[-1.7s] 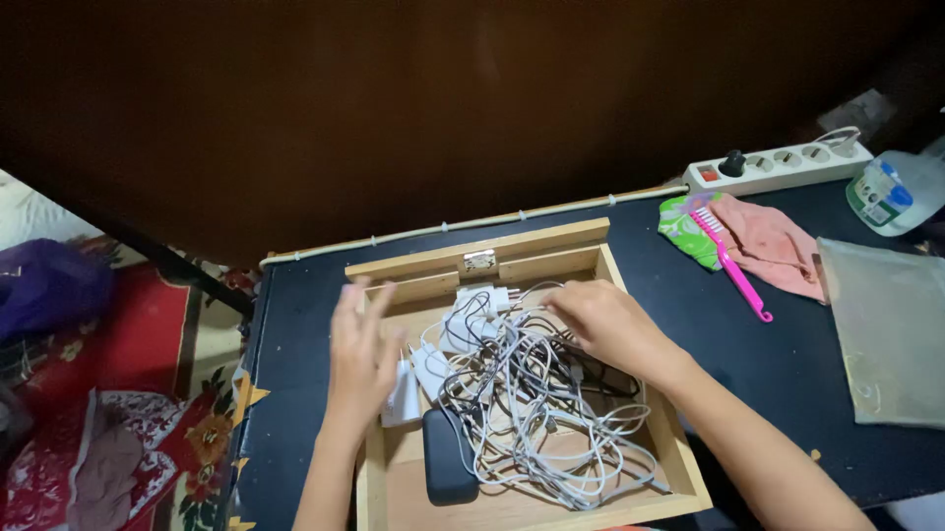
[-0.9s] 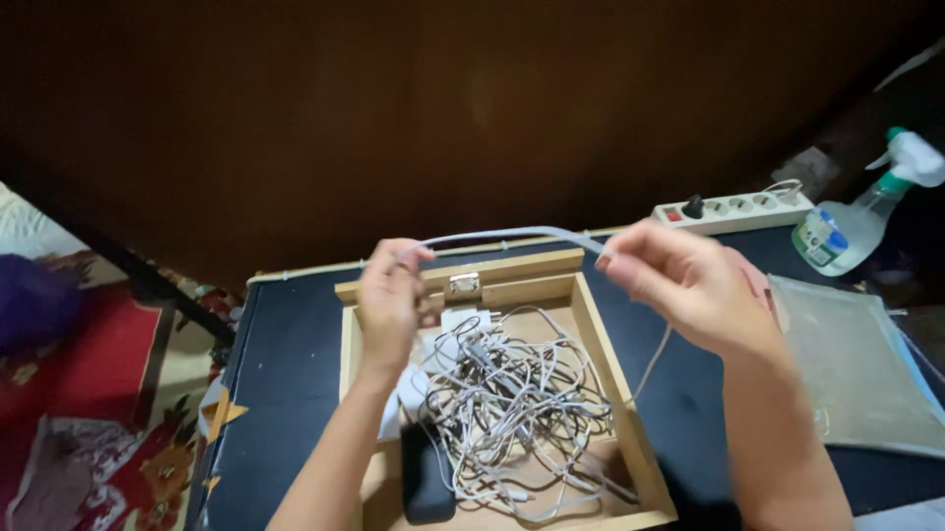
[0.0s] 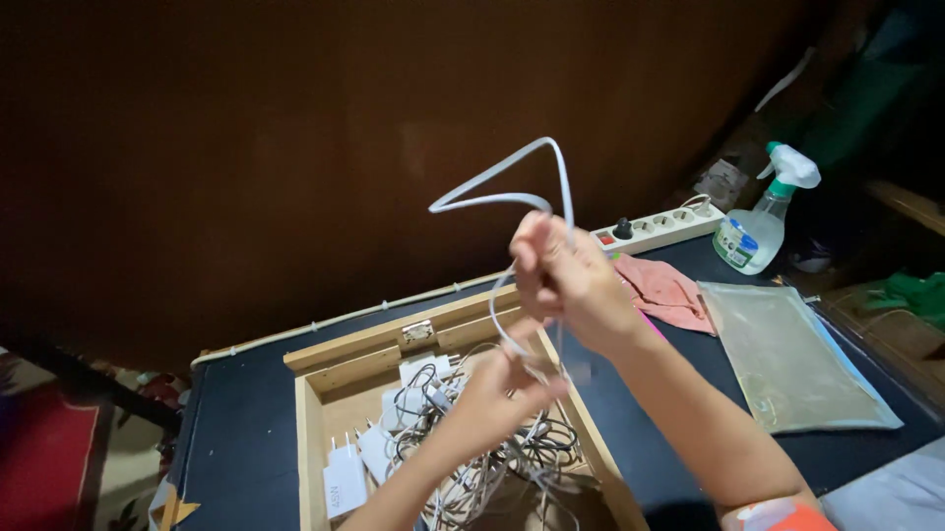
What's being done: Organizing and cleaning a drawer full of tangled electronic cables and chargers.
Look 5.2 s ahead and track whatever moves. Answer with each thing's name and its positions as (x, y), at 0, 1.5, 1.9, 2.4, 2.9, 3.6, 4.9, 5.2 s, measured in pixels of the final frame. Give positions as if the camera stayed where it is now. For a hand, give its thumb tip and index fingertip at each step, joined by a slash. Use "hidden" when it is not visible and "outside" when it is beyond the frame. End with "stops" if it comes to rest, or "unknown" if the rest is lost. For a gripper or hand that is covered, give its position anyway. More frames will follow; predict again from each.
pink cleaning brush: (648, 323) (648, 323) (635, 309) (706, 260) (747, 322) stops
white charging cable: (517, 199) (606, 360) (613, 371) stops
thin white charging cable: hidden hidden hidden hidden hidden (463, 385) (458, 382) (635, 226)
left hand: (564, 385)/(551, 320) (462, 356)/(472, 341) (488, 401)/(479, 365) (483, 414)/(478, 373) (482, 414)/(478, 379) (469, 376)/(474, 374) (476, 380)/(477, 386) (465, 366)/(468, 369)
right hand: (539, 230)/(530, 267) (620, 409)/(598, 355) (654, 321)/(667, 305) (717, 299)/(722, 281) (695, 332)/(702, 325) (465, 421)/(460, 391) (471, 377)/(455, 365) (612, 226)/(586, 240)

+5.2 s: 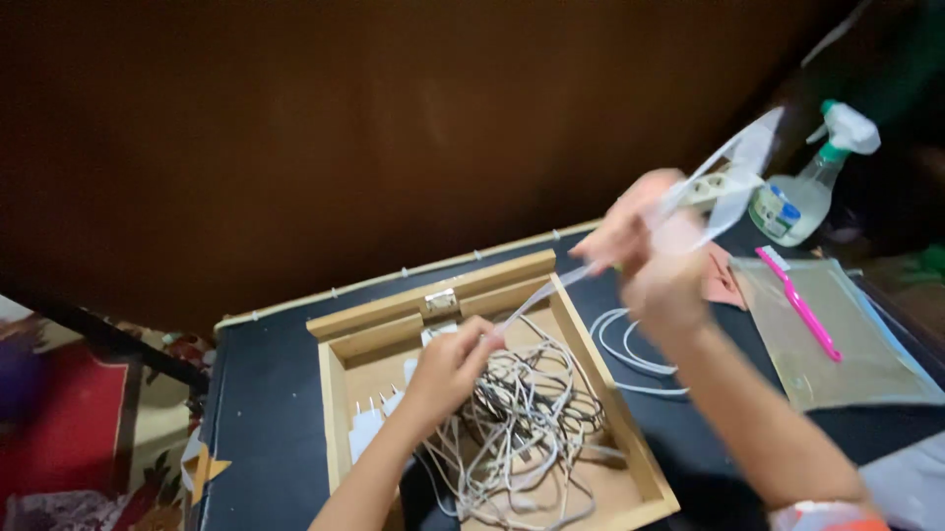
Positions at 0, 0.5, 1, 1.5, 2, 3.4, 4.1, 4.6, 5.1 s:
thin white charging cable: (687, 199) (558, 292) (681, 239) (701, 300) (708, 316) stops
thin black cable: hidden hidden hidden hidden hidden (546, 260) (511, 319) (592, 306) (741, 286)
left hand: (493, 344)/(496, 346) (469, 324)/(486, 332) (497, 342)/(500, 319) (492, 339)/(500, 328) (464, 323)/(473, 315) (498, 347)/(495, 310) (483, 337)/(491, 341) (513, 360)/(514, 353) (511, 360)/(516, 357)
right hand: (664, 199)/(632, 214) (559, 297)/(528, 268) (677, 223)/(663, 233) (700, 302)/(701, 294) (676, 299)/(675, 252) (571, 251)/(570, 283) (537, 325)/(522, 304) (622, 310)/(614, 331) (742, 279)/(717, 297)

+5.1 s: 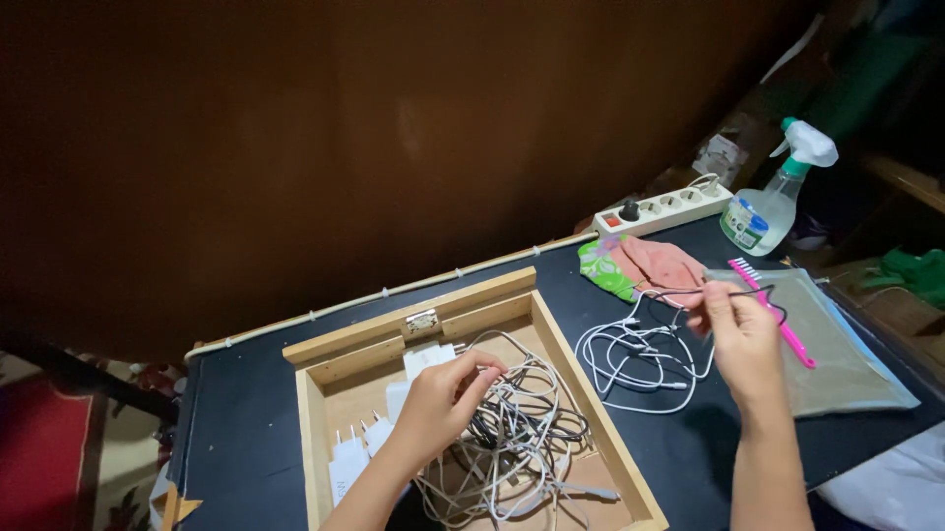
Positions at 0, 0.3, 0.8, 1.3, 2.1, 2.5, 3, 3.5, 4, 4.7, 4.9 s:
thin black cable: (716, 292) (654, 350) (656, 362) (661, 382) (661, 382) hidden hidden hidden hidden hidden hidden
flat gray cable: (569, 487) (569, 487) (569, 487) (569, 487) (491, 457) (483, 407) (531, 306) (482, 328) (360, 309) (336, 304) (279, 372)
left hand: (494, 374)/(499, 370) (475, 358)/(482, 355) (459, 343)/(467, 344) (435, 333)/(448, 331) (450, 357)/(448, 362) (473, 360)/(487, 355) (416, 330)/(450, 343) (406, 329)/(448, 351) outside/(121, 221) (352, 250)/(407, 242) (154, 207)/(216, 227)
right hand: (717, 286)/(694, 303) (652, 339)/(665, 340) (597, 298)/(597, 292) (445, 412)/(455, 397) (472, 391)/(463, 385) (518, 306)/(501, 290) (591, 294)/(579, 294) (548, 357)/(546, 329) (533, 352)/(523, 375) (446, 357)/(454, 232) (469, 443)/(443, 438)

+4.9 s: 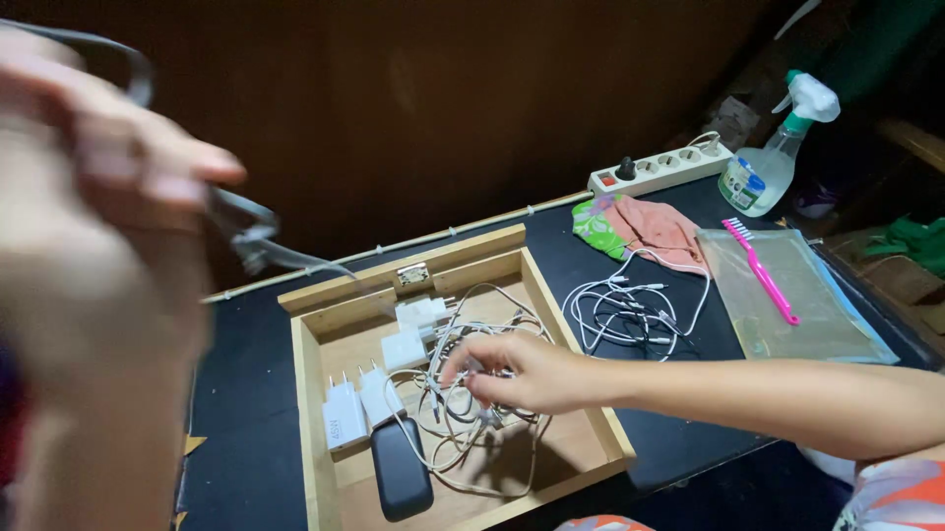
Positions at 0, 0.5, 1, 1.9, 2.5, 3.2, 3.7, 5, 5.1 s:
flat gray cable: (207, 199) (331, 213) (487, 196) (646, 294) (650, 292) hidden hidden hidden hidden
long off-white USB cable: hidden hidden hidden hidden (465, 356) (498, 230) (598, 190) (626, 106) (677, 90)
left hand: (133, 129)/(196, 152) (433, 282)/(409, 200) (503, 183)/(498, 129) (483, 340)/(479, 328) (446, 287)/(480, 274) (475, 240)/(482, 260) (482, 298)/(484, 301) (549, 291)/(474, 169) (577, 359)/(565, 324)
right hand: (463, 387)/(439, 384) (407, 184)/(394, 203) (490, 302)/(504, 195) (669, 274)/(663, 262) (473, 348)/(479, 343) (542, 259)/(523, 230) (652, 174)/(626, 189) (624, 163)/(585, 189) (669, 124)/(621, 158)

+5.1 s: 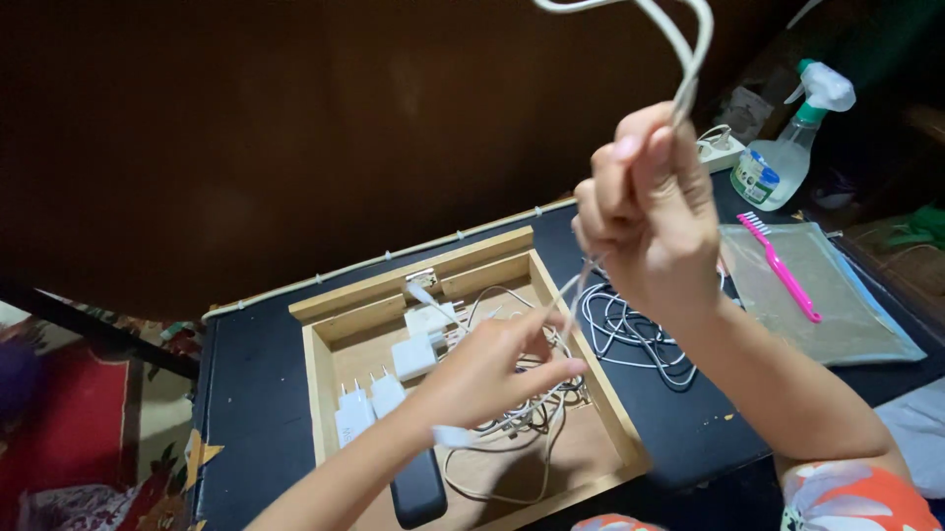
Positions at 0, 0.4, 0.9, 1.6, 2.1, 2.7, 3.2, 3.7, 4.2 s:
long off-white USB cable: (679, 111) (734, 225) (761, 246) (662, 281) (662, 281) hidden hidden hidden hidden
white USB cable: hidden hidden hidden hidden (472, 337) (581, 193) (445, 124) (628, 103) (643, 227)
left hand: (582, 374)/(569, 337) (531, 318)/(537, 331) (482, 317)/(482, 284) (420, 300)/(434, 291) (444, 312)/(457, 299) (438, 296)/(456, 296) (457, 148)/(493, 165) (570, 315)/(498, 242) (407, 241)/(430, 262)
right hand: (671, 144)/(624, 176) (866, 124)/(812, 131) (835, 141)/(808, 155) (549, 302)/(509, 279) (483, 355)/(485, 339) (659, 180)/(657, 184) (472, 355)/(454, 293) (642, 79)/(601, 127) (631, 193)/(596, 180)

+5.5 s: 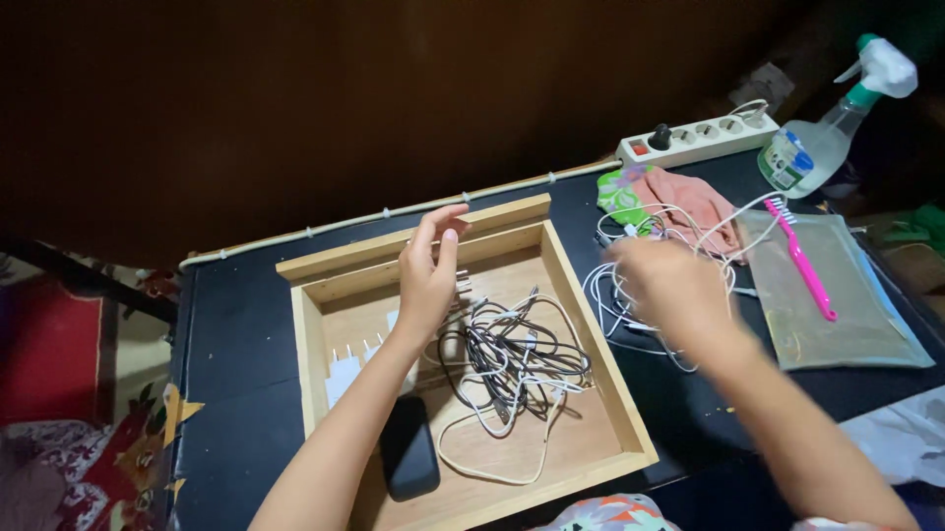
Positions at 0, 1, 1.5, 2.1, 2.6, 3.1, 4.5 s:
flat white cable: (514, 361) (684, 166) (682, 203) (574, 235) (683, 188) (708, 244) hidden
black USB cable: (517, 357) (517, 357) (517, 357) (517, 357) (517, 357) (517, 357) (604, 203)
left hand: (451, 232)/(463, 210) (527, 283)/(535, 286) (528, 291)/(536, 306) (509, 280)/(531, 239) (572, 325)/(576, 286) (496, 261)/(508, 263) (507, 278)/(520, 272)
right hand: (632, 276)/(620, 262) (762, 77)/(761, 70) (766, 75)/(760, 62) (547, 275)/(537, 298) (694, 170)/(649, 204) (692, 266)/(711, 262) (721, 57)/(658, 63)

